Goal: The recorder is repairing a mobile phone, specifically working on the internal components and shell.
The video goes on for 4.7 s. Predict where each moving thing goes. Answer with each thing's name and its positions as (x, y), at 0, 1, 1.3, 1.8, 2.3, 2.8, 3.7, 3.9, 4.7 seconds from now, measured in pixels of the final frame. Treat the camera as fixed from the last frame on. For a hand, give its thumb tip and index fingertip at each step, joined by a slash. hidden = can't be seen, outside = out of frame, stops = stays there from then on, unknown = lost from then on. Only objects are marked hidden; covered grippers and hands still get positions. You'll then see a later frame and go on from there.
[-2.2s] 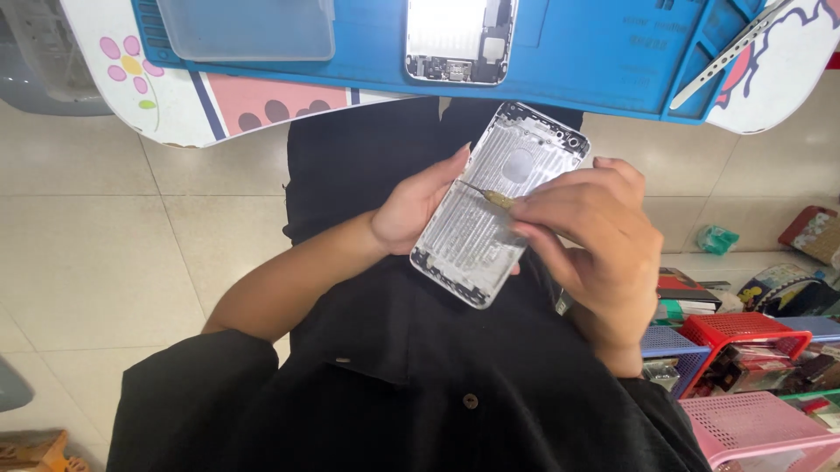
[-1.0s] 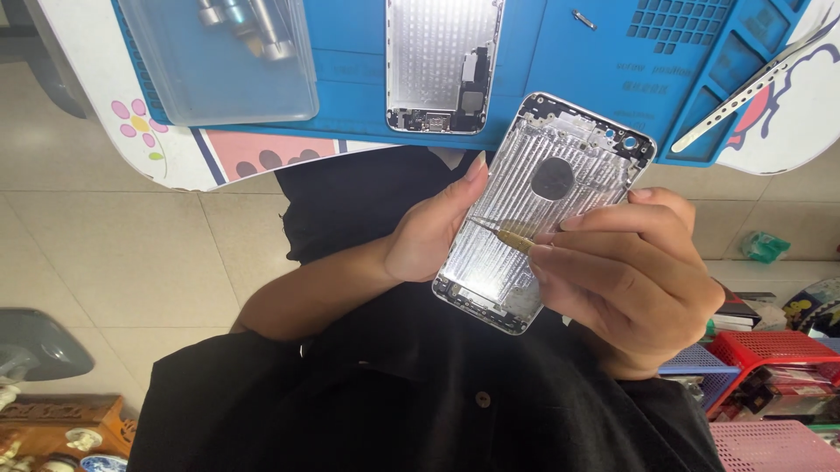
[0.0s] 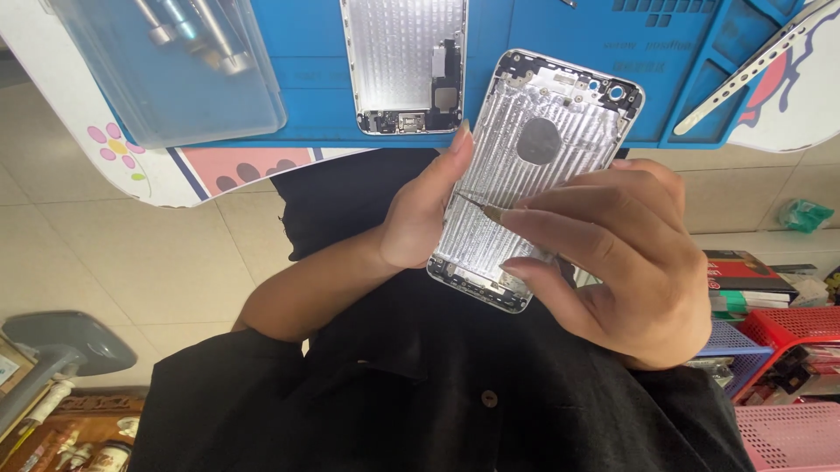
silver ribbed phone back housing: (534, 181) (515, 196) (508, 196) (501, 196) (493, 184) (495, 191) (196, 52) outside (87, 13)
gold precision screwdriver: (532, 229) (507, 254) (496, 257) (493, 253) (487, 248) (504, 258) (448, 180) (438, 189) (422, 162)
left hand: (460, 137)/(522, 150) (442, 153)/(505, 150) (433, 153)/(500, 158) (428, 153)/(496, 146) (416, 146)/(485, 136) (418, 154)/(481, 143) (34, 22)/(163, 106) outside/(76, 37) (285, 192)/(210, 144)
right hand: (512, 248)/(518, 227) (486, 268)/(488, 247) (478, 267)/(467, 249) (471, 265)/(465, 234) (459, 261)/(453, 228) (502, 259)/(505, 254) (431, 178)/(448, 166) (419, 185)/(431, 174) (409, 157)/(428, 145)

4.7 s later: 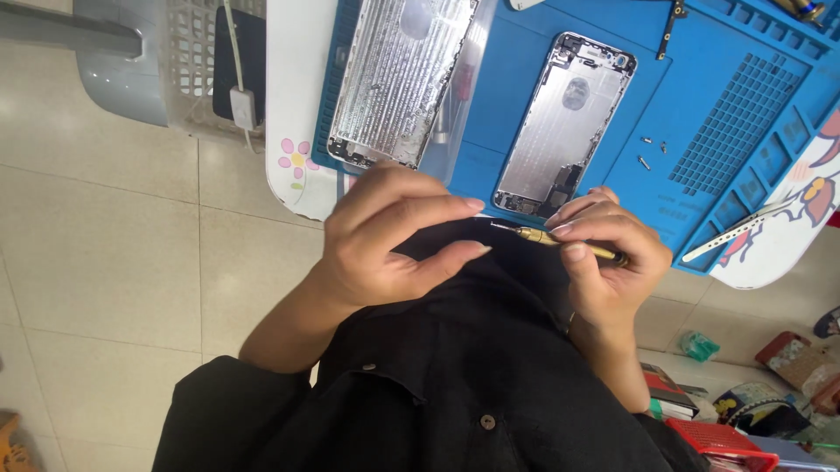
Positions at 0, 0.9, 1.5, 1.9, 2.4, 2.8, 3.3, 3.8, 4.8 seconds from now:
gold precision screwdriver: (564, 243) (660, 228) (637, 204) (638, 213) (645, 214) stops
left hand: (482, 242)/(466, 201) (570, 227)/(563, 183) (565, 222)/(556, 195) (566, 228)/(557, 204) (565, 230)/(555, 215) stops
right hand: (563, 238)/(565, 231) (683, 234)/(658, 225) (649, 205)/(632, 200) (647, 212)/(632, 204) (660, 215)/(642, 206) stops

